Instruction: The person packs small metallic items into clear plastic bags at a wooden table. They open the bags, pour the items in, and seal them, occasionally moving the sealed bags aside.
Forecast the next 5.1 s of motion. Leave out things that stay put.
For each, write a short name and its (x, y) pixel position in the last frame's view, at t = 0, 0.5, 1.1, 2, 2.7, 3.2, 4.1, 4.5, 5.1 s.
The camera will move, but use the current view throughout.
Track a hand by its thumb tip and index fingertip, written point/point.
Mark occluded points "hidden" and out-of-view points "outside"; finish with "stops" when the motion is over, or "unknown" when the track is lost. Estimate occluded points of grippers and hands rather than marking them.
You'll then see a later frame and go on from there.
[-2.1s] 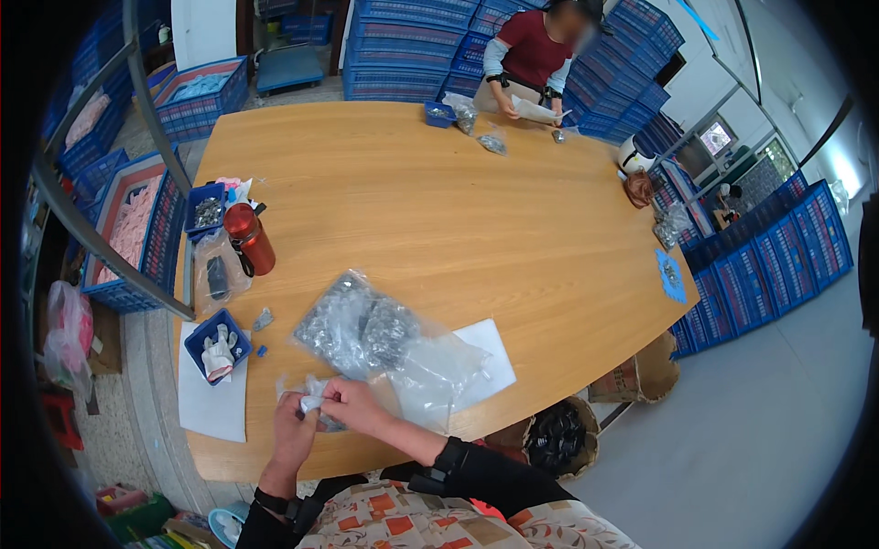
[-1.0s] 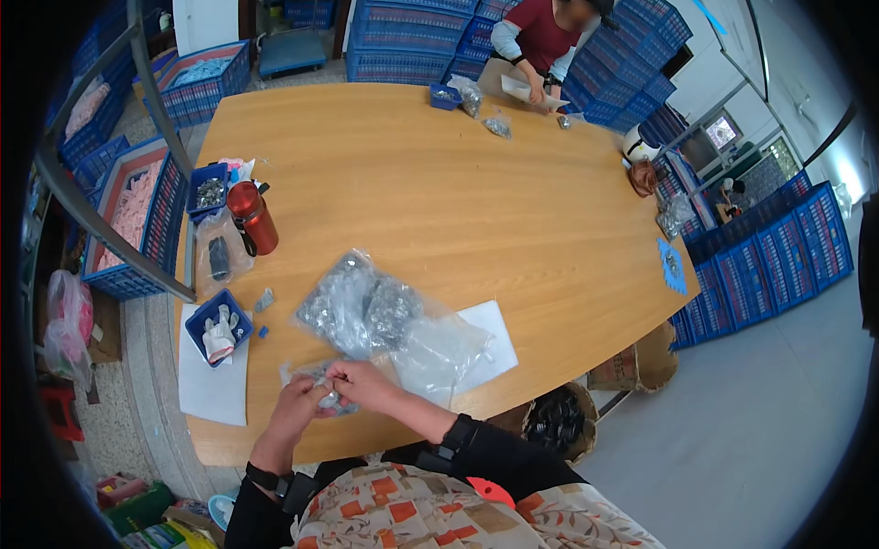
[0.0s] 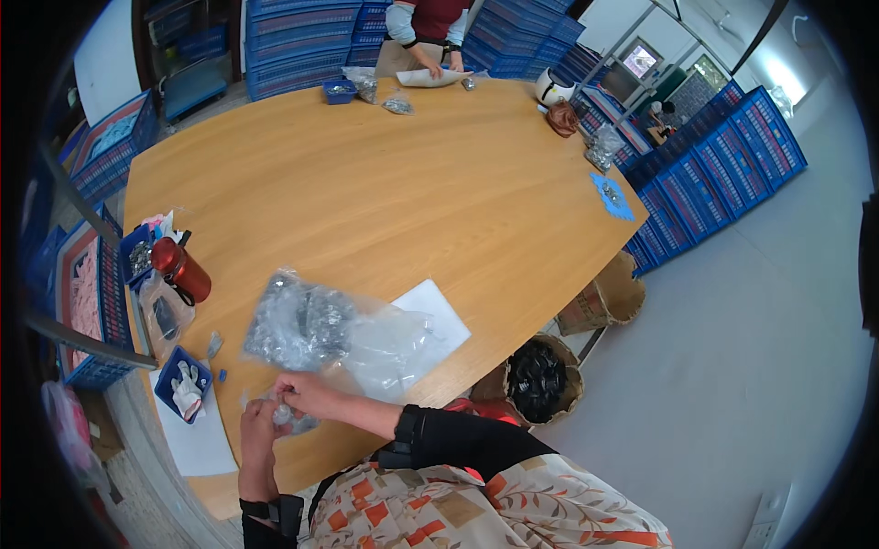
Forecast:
small clear bag of metal parts with twisted neck: (288, 414) (284, 410) (276, 411) (285, 418) (273, 411) (271, 417) (275, 425) (291, 427) (269, 419)
left hand: (273, 398)/(277, 404) (271, 397)/(275, 397) (296, 421)/(276, 398) (272, 411)/(259, 380) (155, 281)/(155, 267) (158, 308)/(148, 284) (238, 297)/(223, 274) (306, 331)/(291, 307) (222, 338)/(221, 325)
right hand: (283, 396)/(280, 394) (289, 414)/(288, 402) (280, 406)/(284, 399) (290, 400)/(280, 394) (301, 409)/(298, 399) (294, 421)/(287, 412) (291, 421)/(290, 411) (300, 421)/(297, 411) (288, 420)/(295, 412)

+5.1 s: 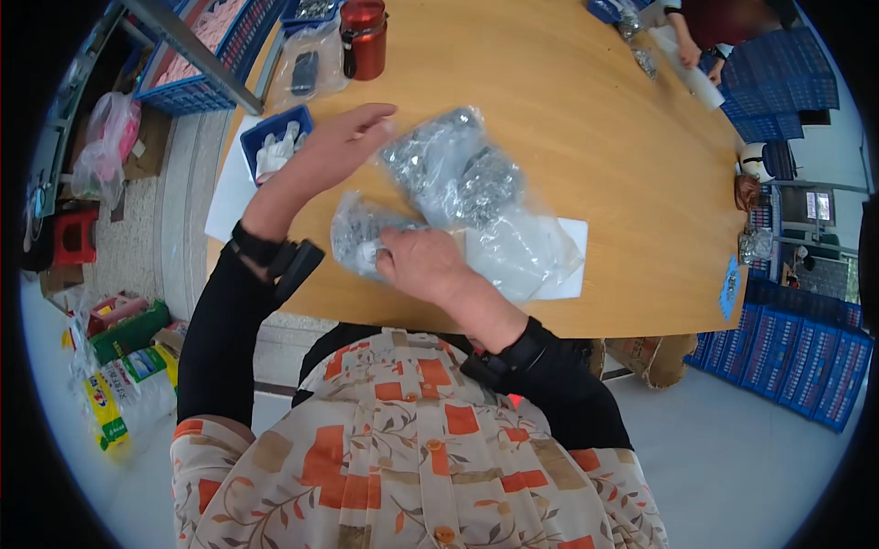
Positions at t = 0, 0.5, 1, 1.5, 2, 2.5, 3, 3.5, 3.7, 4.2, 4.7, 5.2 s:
small clear bag of metal parts with twisted neck: (365, 236) (417, 284) (631, 360) (552, 327) (539, 220) (473, 156) (440, 131) (460, 90) (489, 96) (604, 198) (497, 234) (473, 116)
large clear bag of metal parts: (472, 189) (472, 189) (474, 188) (469, 183) (442, 136) (415, 125) (433, 182) (445, 176) (448, 185) (446, 164) (442, 141) (459, 178)
left hand: (391, 127)/(392, 114) (336, 217)/(343, 223) (543, 288)/(552, 248) (505, 239)/(510, 234) (524, 166)/(515, 170) (462, 165)/(448, 140) (386, 173)/(391, 195) (383, 108)/(399, 135) (430, 140)/(430, 165) (418, 160)/(398, 140) (416, 133)/(435, 143) (439, 118)/(437, 106)
right hand: (387, 251)/(397, 247) (529, 321)/(518, 320) (707, 410)/(689, 400) (610, 339)/(606, 352) (621, 209)/(611, 217) (543, 157)/(534, 164) (530, 98)/(521, 107) (574, 63)/(561, 66) (609, 63)/(599, 81) (732, 201)/(714, 189) (624, 162)/(603, 167) (564, 75)/(551, 89)

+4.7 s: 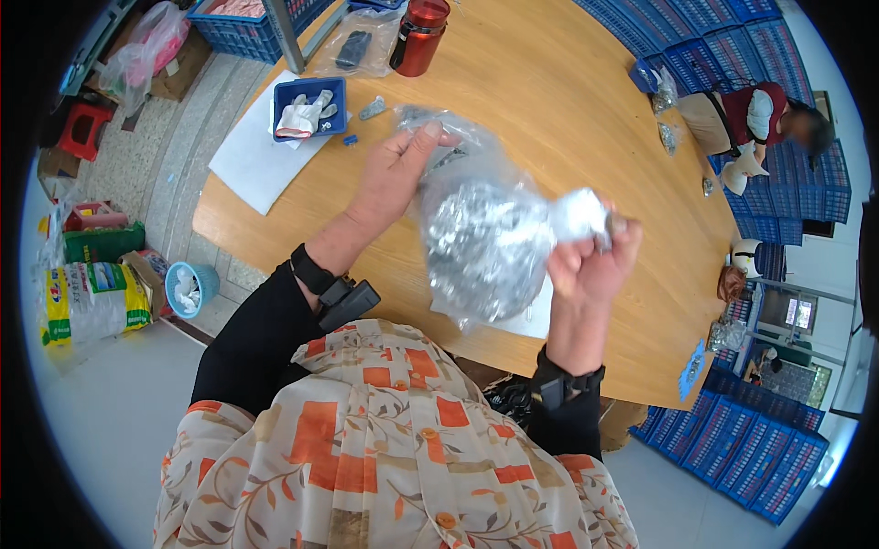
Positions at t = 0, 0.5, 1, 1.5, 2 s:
small clear bag of metal parts with twisted neck: (488, 247) (496, 135) (481, 121) (486, 115) (486, 104)
large clear bag of metal parts: (460, 151) (467, 191) (450, 167) (458, 158) (466, 161)
left hand: (441, 131)/(455, 148) (467, 125)/(468, 114) (431, 168)/(415, 185) (427, 129)/(436, 146) (465, 128)/(445, 112)
right hand: (625, 213)/(604, 211) (591, 123)/(576, 132) (573, 104)/(558, 104) (585, 102)/(569, 95) (579, 95)/(562, 85)

